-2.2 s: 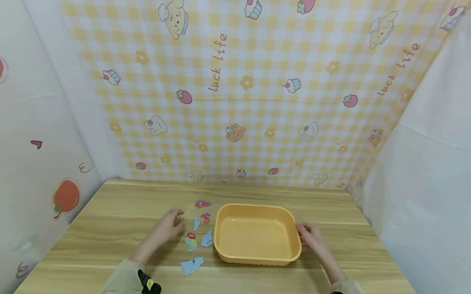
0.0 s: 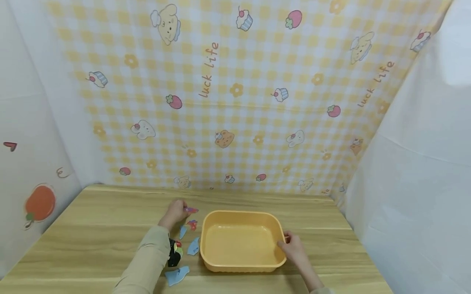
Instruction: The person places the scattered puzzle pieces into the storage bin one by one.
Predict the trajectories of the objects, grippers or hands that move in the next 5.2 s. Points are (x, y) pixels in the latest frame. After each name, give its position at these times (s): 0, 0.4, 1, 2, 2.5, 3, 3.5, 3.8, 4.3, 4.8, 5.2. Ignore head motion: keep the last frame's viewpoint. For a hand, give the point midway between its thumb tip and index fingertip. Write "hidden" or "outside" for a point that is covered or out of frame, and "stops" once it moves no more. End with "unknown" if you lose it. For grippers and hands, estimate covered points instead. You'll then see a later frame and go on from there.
long pink and purple puzzle piece: (191, 211) (191, 209) (191, 207) (223, 205) (245, 210) (256, 219) (261, 230) (262, 232) stops
left hand: (184, 214) (185, 212) (189, 210) (221, 207) (240, 212) (251, 223) (254, 234) (257, 235) (257, 237) (252, 235) (243, 226)

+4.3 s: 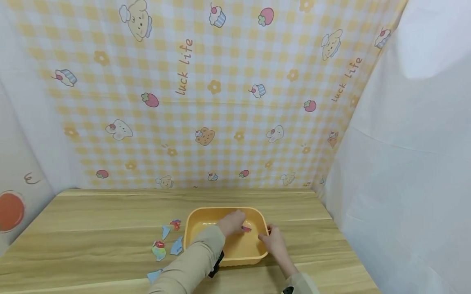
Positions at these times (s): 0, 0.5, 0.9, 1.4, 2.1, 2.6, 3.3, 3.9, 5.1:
small red and purple puzzle piece: (176, 225) (176, 225) (176, 225) (176, 225) (176, 225) (176, 225) (176, 222) (177, 222) (175, 212)
left hand: (240, 233) (235, 230) (225, 222) (201, 213) (174, 223) (173, 228) (174, 228) (174, 228) (174, 212)

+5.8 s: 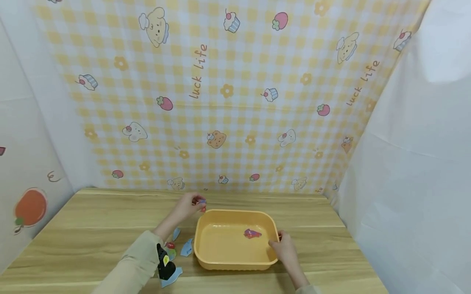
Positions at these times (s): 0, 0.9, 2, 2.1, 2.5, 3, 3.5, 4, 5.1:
small red and purple puzzle piece: (202, 205) (229, 217) (236, 232) stops
left hand: (201, 204) (228, 218) (235, 229) (235, 229) (235, 229) (233, 229) (221, 218) (199, 208) (173, 232)

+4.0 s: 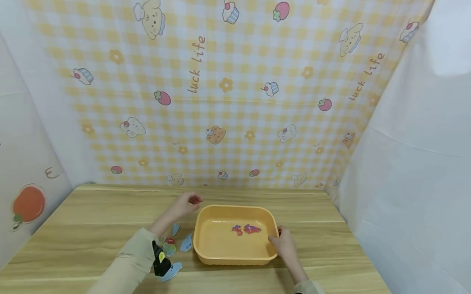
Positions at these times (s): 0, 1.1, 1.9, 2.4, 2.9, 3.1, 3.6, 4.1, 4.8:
small triangular blue puzzle piece: (175, 229) (175, 229) (176, 228) (175, 229) (178, 222) (186, 205) (212, 205) (218, 210) (226, 227)
left hand: (198, 205) (173, 228) (170, 232) (170, 233) (175, 218) (184, 204) (209, 204) (215, 209) (222, 224)

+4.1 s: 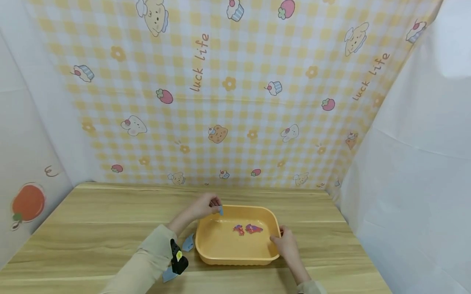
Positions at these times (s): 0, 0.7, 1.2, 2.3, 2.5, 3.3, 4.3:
small triangular blue puzzle piece: (220, 210) (228, 227) stops
left hand: (217, 209) (224, 224) (226, 226) (217, 213) (210, 209) (192, 221) (189, 237)

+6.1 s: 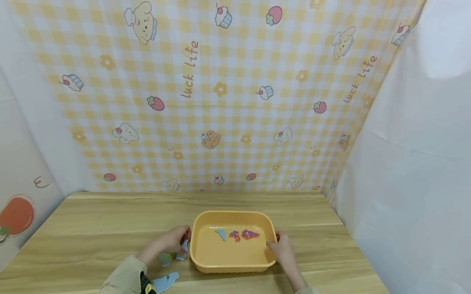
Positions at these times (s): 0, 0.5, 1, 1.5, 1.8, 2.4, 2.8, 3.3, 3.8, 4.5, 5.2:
medium light blue puzzle piece: (183, 250) (181, 247) (179, 241) (180, 235) (181, 229) (182, 225) (181, 223) (182, 222) (184, 218) (190, 215) (198, 214)
left hand: (184, 250) (182, 244) (181, 238) (180, 231) (180, 225) (181, 221) (181, 219) (180, 217) (184, 213) (189, 210) (197, 210)

